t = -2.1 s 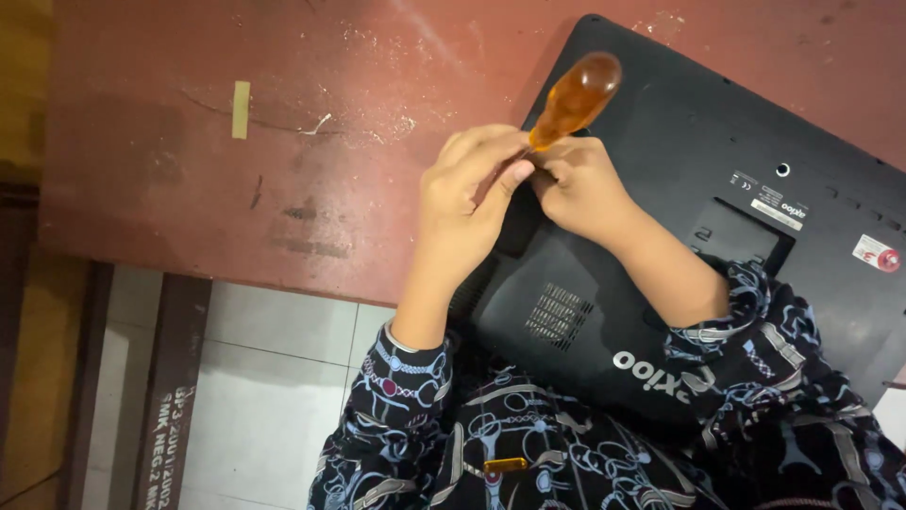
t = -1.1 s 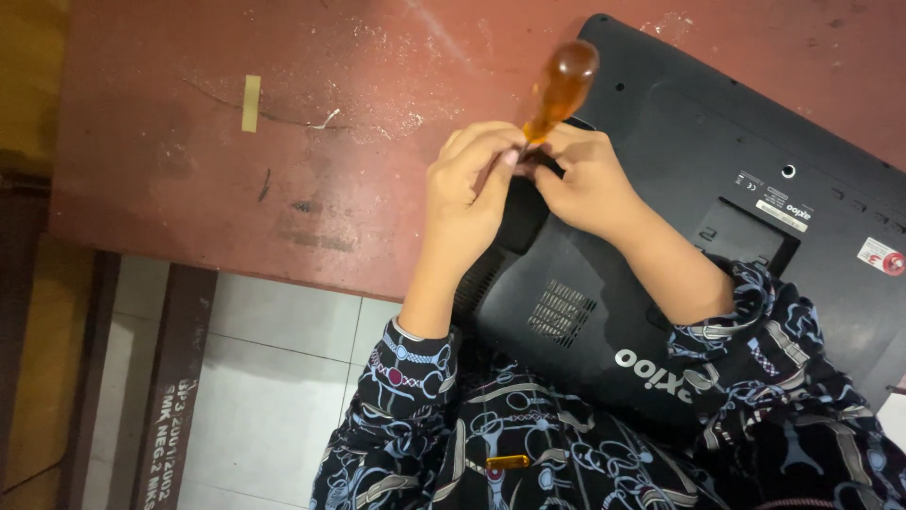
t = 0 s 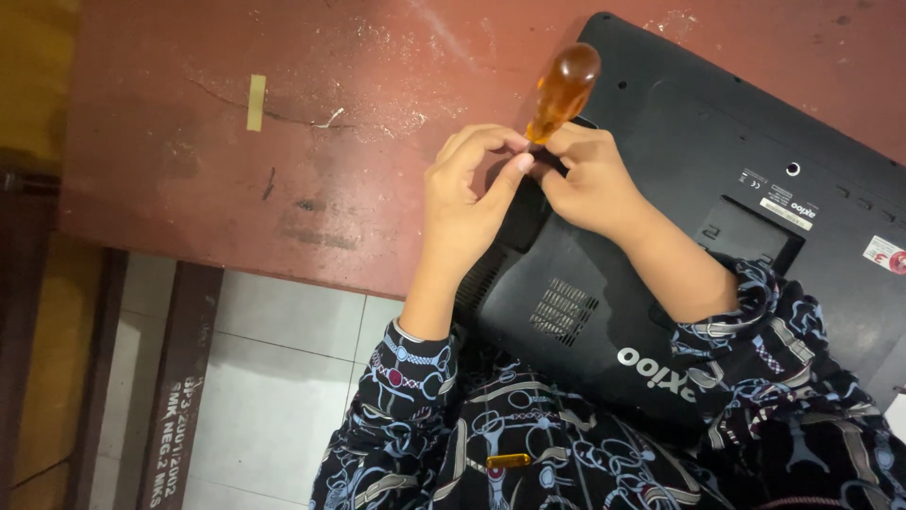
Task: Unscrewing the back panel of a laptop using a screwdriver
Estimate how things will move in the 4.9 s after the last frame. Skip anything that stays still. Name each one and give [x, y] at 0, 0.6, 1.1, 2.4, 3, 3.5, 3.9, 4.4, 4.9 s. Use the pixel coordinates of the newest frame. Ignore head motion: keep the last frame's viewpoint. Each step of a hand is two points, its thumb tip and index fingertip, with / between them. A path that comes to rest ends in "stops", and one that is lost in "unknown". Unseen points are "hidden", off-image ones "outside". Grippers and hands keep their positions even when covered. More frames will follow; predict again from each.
orange-handled screwdriver: [546, 120] [549, 118] [547, 123] [542, 127] [544, 130] [529, 130] [537, 120] [547, 128] [555, 109]
right hand: [528, 159]/[530, 164] [532, 157]/[523, 152] [533, 161]/[518, 149] [519, 163]/[514, 156] [530, 156]/[526, 166] [521, 166]/[521, 158] [527, 158]/[514, 154] [532, 156]/[533, 166] [529, 159]/[532, 156]

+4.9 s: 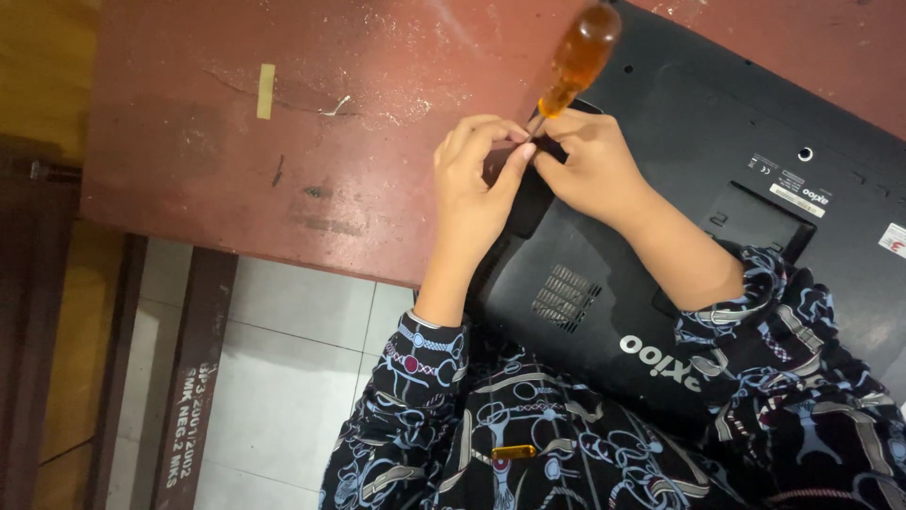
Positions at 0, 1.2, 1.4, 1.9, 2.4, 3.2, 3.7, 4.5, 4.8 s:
orange-handled screwdriver: [558, 95] [549, 70] [559, 87] [563, 77] [578, 62] [576, 81] [589, 73] [638, 30] [642, 29]
left hand: [534, 147]/[524, 139] [492, 162]/[489, 152] [507, 172]/[496, 167] [516, 167]/[505, 162] [507, 164]/[501, 163] [504, 161]/[506, 159] [503, 162]/[505, 160] [504, 166]/[509, 158] [510, 168]/[506, 163]
right hand: [533, 147]/[535, 143] [515, 147]/[522, 148] [518, 141]/[521, 146] [515, 143]/[529, 144] [524, 142]/[518, 108] [523, 139]/[519, 135] [536, 142]/[525, 111] [551, 113]/[555, 105] [548, 113]/[556, 105]

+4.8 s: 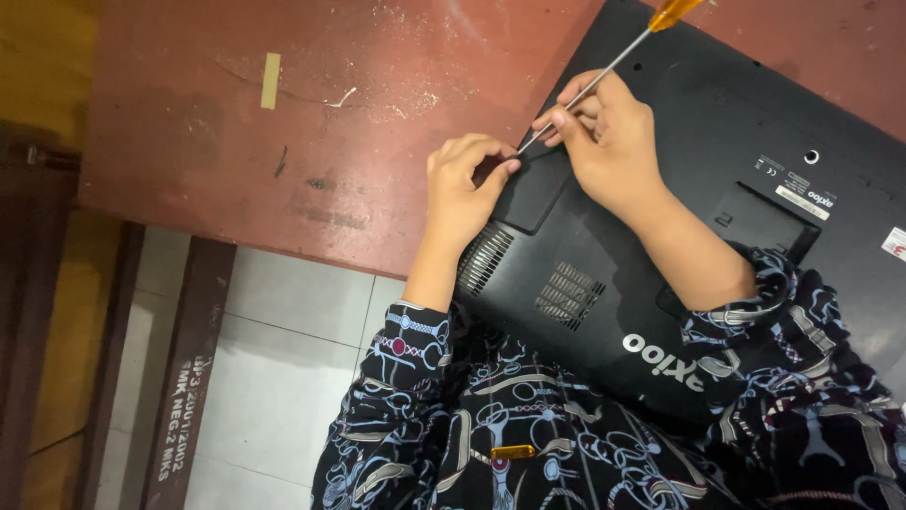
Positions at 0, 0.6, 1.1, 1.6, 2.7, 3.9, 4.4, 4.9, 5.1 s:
orange-handled screwdriver: [654, 27] [710, 30] [669, 54] [618, 96] [630, 110] [639, 106] [759, 120] [885, 328] outside
black Axioo laptop: [729, 225] [729, 225] [729, 225] [729, 225] [729, 225] [729, 225] [729, 225] [692, 200] [699, 193]
tiny black screw: [518, 157] [503, 170] [292, 190] [300, 193] [286, 195] hidden hidden hidden hidden
left hand: [515, 164]/[512, 160] [495, 170]/[499, 167] [288, 197]/[290, 192] [297, 202]/[298, 200] [282, 204]/[286, 203] [319, 234]/[291, 194] [364, 218]/[314, 180] [509, 186]/[508, 194] [506, 203]/[511, 210]
right hand: [556, 110]/[564, 101] [579, 89]/[598, 84] [585, 95]/[610, 87] [603, 102]/[607, 96] [635, 102]/[626, 111] [647, 97]/[637, 101] [626, 139]/[648, 134] [795, 296]/[816, 307] [790, 274]/[803, 283]

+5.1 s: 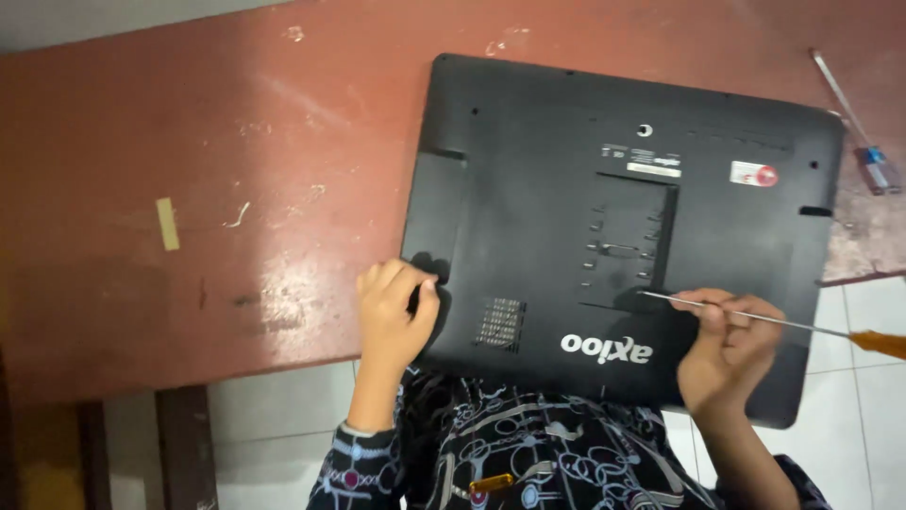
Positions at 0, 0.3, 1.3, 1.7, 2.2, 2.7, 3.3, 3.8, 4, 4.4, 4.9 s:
orange-handled screwdriver: [838, 334] [810, 275] outside [385, 112] [403, 155] [331, 201] [356, 207] [361, 214] [344, 209] [354, 215] [360, 218]
black Axioo laptop: [620, 231] [597, 234] [631, 176] [591, 178] stops
left hand: [427, 284]/[434, 288] [410, 307]/[421, 309] [550, 403]/[573, 376] [434, 327]/[454, 322] [294, 266]/[310, 260] [276, 243]/[247, 188] [305, 239]/[285, 219] [314, 239]/[284, 215] [329, 230]/[325, 220] [331, 234]/[339, 228] [339, 232]/[342, 236]
right hand: [715, 307]/[731, 311] [696, 264]/[706, 269] [755, 1]/[747, 2] [358, 188]/[359, 182] [368, 207]/[365, 203] [405, 220]/[377, 209] [409, 223]/[389, 217] [408, 229]/[415, 224] [379, 227]/[382, 224] [368, 230]/[369, 232] [369, 221]/[391, 230]

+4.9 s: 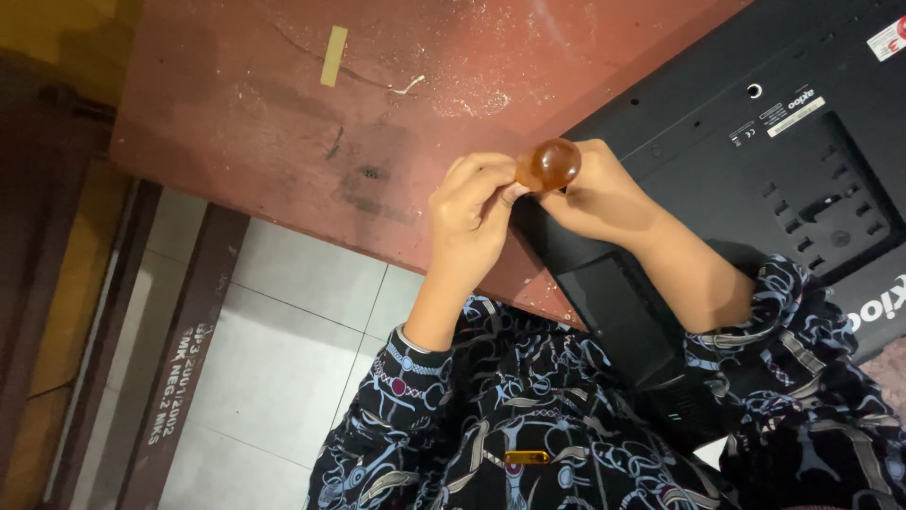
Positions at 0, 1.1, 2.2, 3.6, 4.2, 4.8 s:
orange-handled screwdriver: [537, 173] [548, 155] [539, 163] [558, 126] [540, 168] [536, 160]
left hand: [527, 178]/[525, 184] [520, 180]/[519, 173] [529, 178]/[515, 173] [498, 186]/[507, 173] [512, 185]/[517, 173] [513, 187]/[512, 175]
right hand: [528, 179]/[549, 196] [515, 190]/[515, 184] [525, 185]/[534, 192] [518, 190]/[517, 175] [513, 195]/[518, 185] [512, 182]/[533, 189]

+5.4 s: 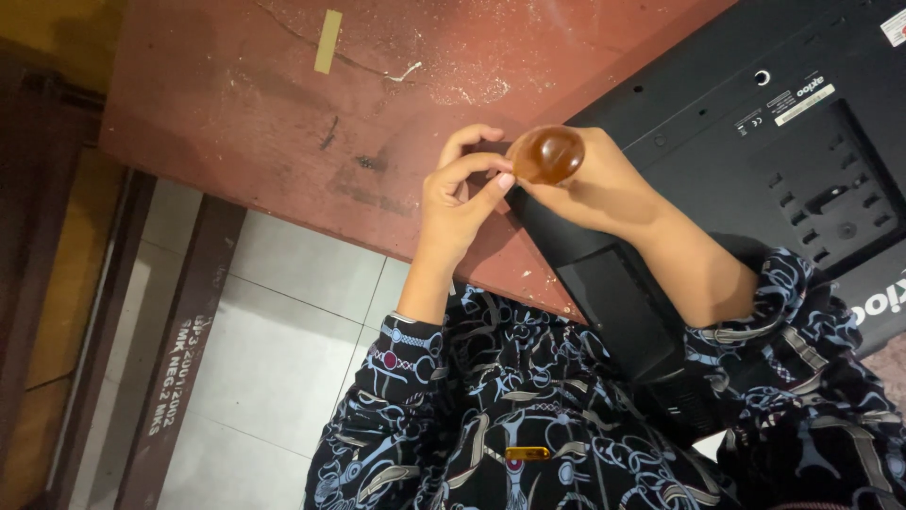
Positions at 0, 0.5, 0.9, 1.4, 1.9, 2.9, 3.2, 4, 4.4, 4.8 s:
orange-handled screwdriver: [538, 162] [522, 153] [546, 177] [521, 157] [524, 162] [509, 167] [533, 169] [526, 159] [545, 171] [576, 65]
left hand: [513, 177]/[512, 166] [516, 178]/[512, 169] [517, 182]/[514, 170] [516, 179]/[511, 167] [518, 178]/[512, 165] [515, 178]/[508, 166] [521, 184]/[515, 169] [519, 179]/[515, 166] [496, 171]/[494, 161] [478, 163]/[476, 156]
right hand: [513, 180]/[524, 181] [514, 174]/[516, 170] [520, 181]/[516, 181] [513, 180]/[515, 169] [517, 176]/[517, 173] [514, 177]/[510, 169] [519, 184]/[511, 169] [519, 183]/[530, 175] [514, 179]/[517, 178] [515, 165]/[514, 168]

